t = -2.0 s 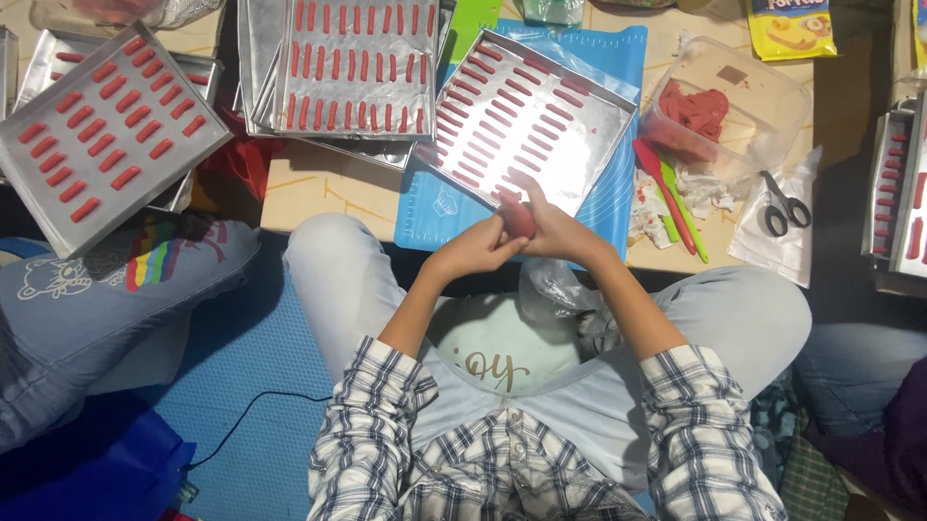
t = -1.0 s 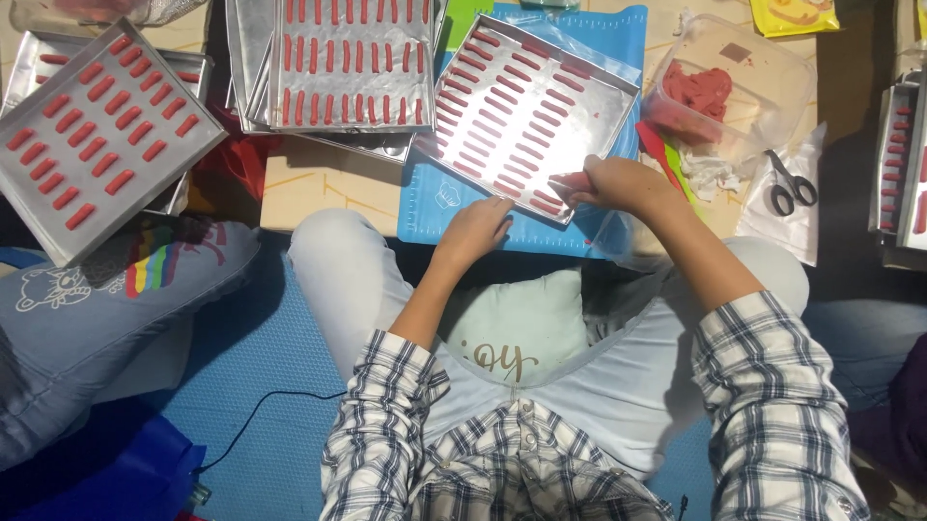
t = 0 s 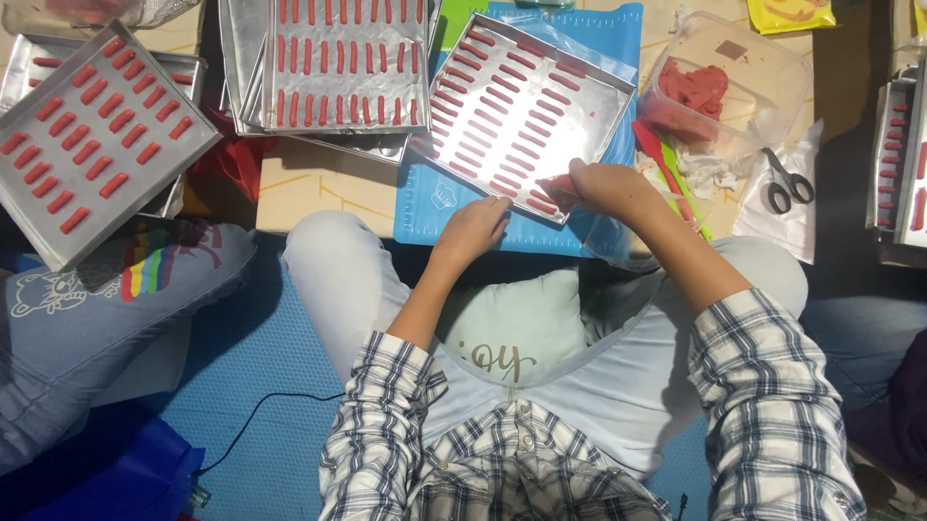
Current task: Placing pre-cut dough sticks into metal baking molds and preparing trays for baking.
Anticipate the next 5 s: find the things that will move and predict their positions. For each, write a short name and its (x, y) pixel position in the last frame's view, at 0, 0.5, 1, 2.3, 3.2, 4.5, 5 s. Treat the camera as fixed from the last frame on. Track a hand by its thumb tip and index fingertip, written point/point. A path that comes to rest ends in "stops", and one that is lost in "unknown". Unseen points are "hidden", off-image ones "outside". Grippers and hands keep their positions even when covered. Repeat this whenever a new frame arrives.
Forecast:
clear plastic piping bag of red dough: (569, 185) (571, 187) (574, 189) (584, 194) (595, 189) (568, 178) (568, 180)
left hand: (506, 218)/(507, 206) (504, 220)/(505, 207) (502, 220)/(505, 207) (499, 219)/(499, 213) (497, 221)/(499, 213) (491, 222)/(489, 218) (490, 222)/(488, 218)
right hand: (566, 195)/(581, 184) (576, 194)/(587, 184) (578, 193)/(591, 187) (574, 205)/(591, 197) (582, 205)/(611, 195) (557, 178)/(581, 179) (560, 177)/(576, 181)

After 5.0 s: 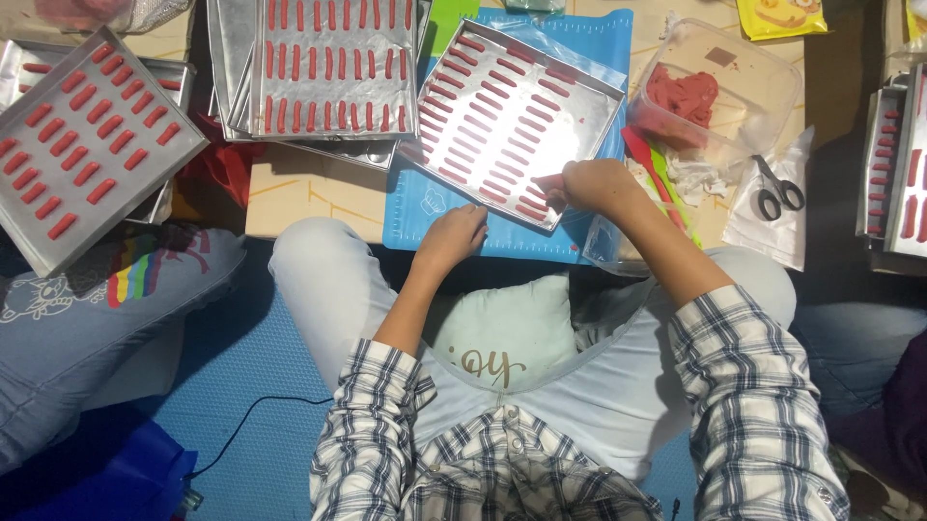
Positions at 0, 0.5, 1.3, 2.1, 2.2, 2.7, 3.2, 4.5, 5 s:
clear plastic piping bag of red dough: (559, 185) (564, 186) (571, 188) (575, 192) (574, 192) (579, 195) (589, 168) (567, 177) (571, 181)
right hand: (551, 183)/(567, 186) (550, 186)/(575, 191) (562, 189)/(580, 194) (562, 193)/(580, 193) (566, 195)/(579, 193) (570, 189)/(591, 189) (579, 170)/(593, 170) (573, 175)/(579, 180) (575, 179)/(575, 184)

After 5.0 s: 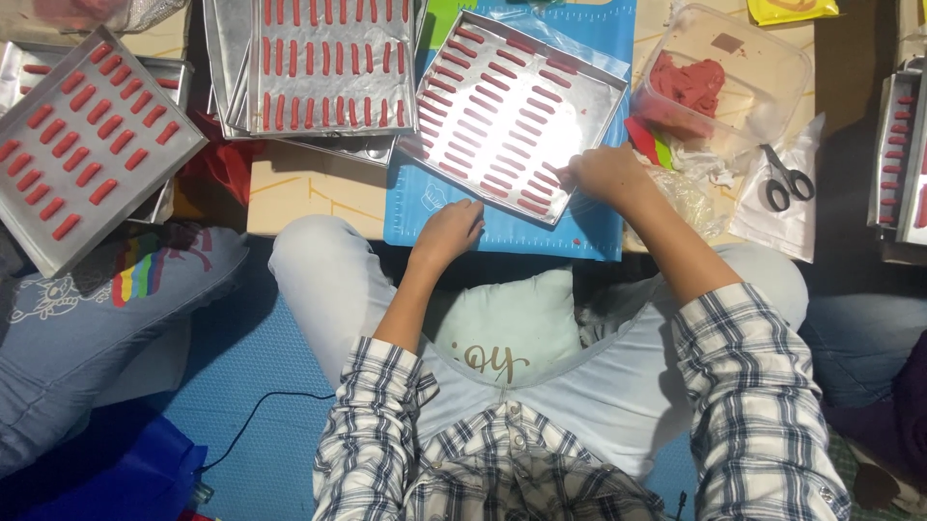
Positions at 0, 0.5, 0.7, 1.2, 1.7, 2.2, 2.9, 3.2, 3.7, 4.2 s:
clear plastic piping bag of red dough: (571, 174) (573, 177) (574, 176) (578, 179) (595, 148) (566, 159) (564, 160) (566, 161) (570, 164) (574, 169)
right hand: (574, 172)/(575, 176) (582, 171)/(575, 179) (591, 174)/(578, 181) (584, 178)/(581, 183) (586, 153)/(600, 152) (559, 155)/(570, 162) (563, 157)/(572, 169) (564, 163)/(574, 170) (575, 163)/(574, 176) (586, 172)/(573, 175)

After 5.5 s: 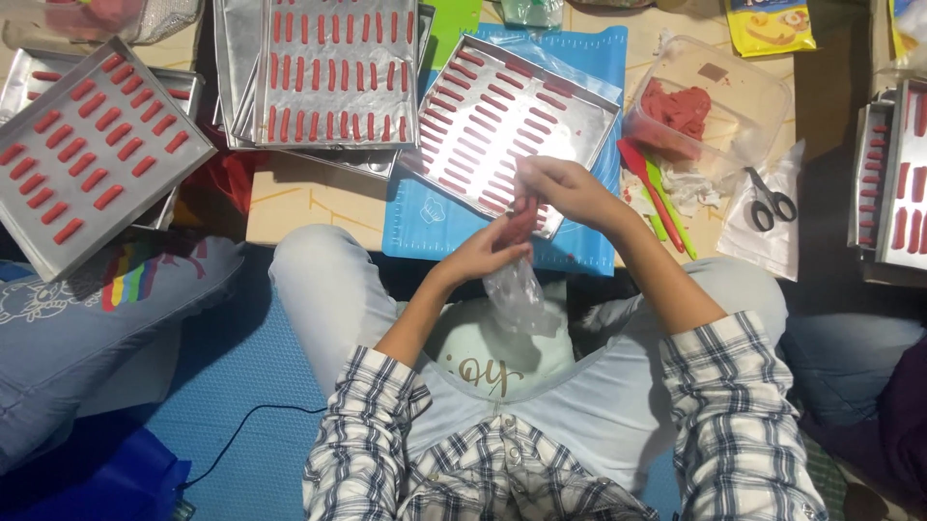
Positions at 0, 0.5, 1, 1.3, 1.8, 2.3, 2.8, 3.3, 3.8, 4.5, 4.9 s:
clear plastic piping bag of red dough: (521, 220) (510, 214) (499, 213) (499, 214) (509, 204) (622, 166) (593, 168) stops
left hand: (533, 255)/(531, 224) (508, 237)/(518, 228) (514, 235)/(519, 235) (515, 234)/(519, 241) (515, 235)/(525, 234) (525, 265)/(530, 251) stops
right hand: (520, 168)/(511, 186) (470, 233)/(470, 214) (469, 226)/(478, 220) (469, 220)/(482, 227) (474, 215)/(486, 221) (611, 173)/(637, 167) (576, 175)/(604, 169) (589, 170)/(600, 171) (591, 170)/(599, 172) (596, 172)/(602, 172) (603, 172)/(605, 171)

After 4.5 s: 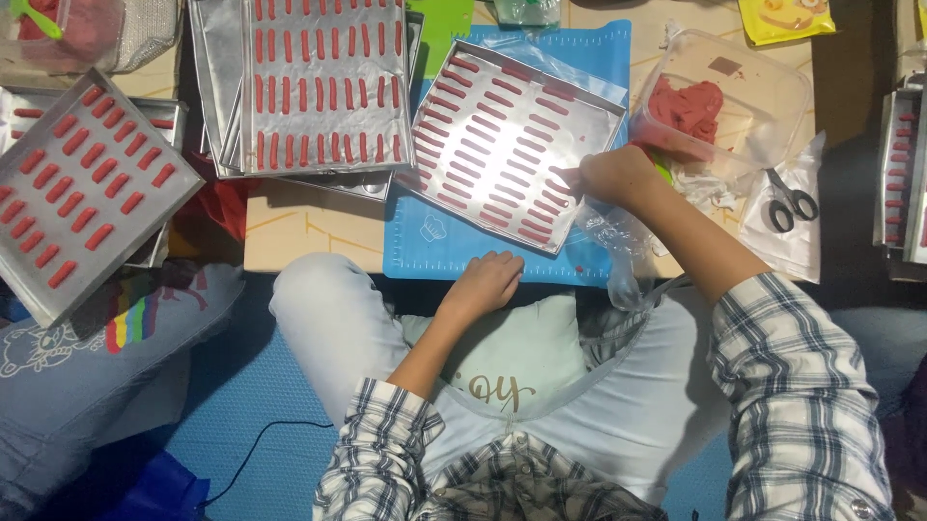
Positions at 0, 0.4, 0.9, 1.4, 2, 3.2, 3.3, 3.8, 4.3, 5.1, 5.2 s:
clear plastic piping bag of red dough: (579, 178) (583, 179) (587, 180) (591, 181) (590, 183) (588, 183) (588, 183) (592, 185) (585, 187) (602, 158) (589, 160)
right hand: (588, 180)/(595, 178) (596, 178)/(598, 177) (604, 176)/(603, 180) (612, 178)/(608, 186) (600, 188)/(601, 184) (597, 175)/(598, 176) (598, 175)/(600, 175) (594, 181)/(602, 181) (594, 181)/(594, 182) (596, 157)/(608, 158) (585, 162)/(596, 159)

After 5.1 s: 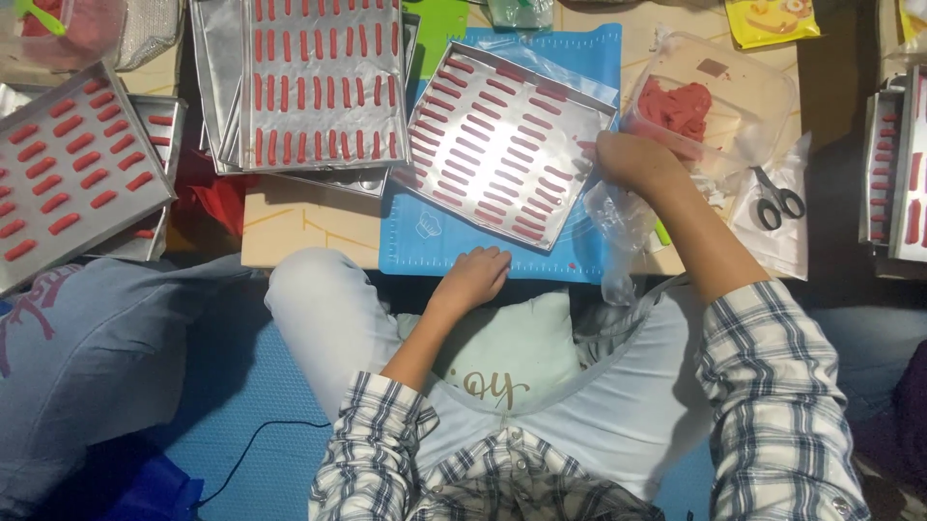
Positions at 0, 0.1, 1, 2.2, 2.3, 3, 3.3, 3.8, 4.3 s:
clear plastic piping bag of red dough: (600, 156) (587, 157) (568, 161) (581, 167) (582, 168) (587, 172) (586, 172) (590, 170) (610, 144)
right hand: (593, 155)/(605, 156) (583, 160)/(594, 157) (561, 154)/(569, 148) (599, 165)/(588, 171) (601, 168)/(588, 173) (592, 168)/(594, 170) (589, 163)/(594, 165) (595, 160)/(601, 159) (602, 143)/(619, 149)

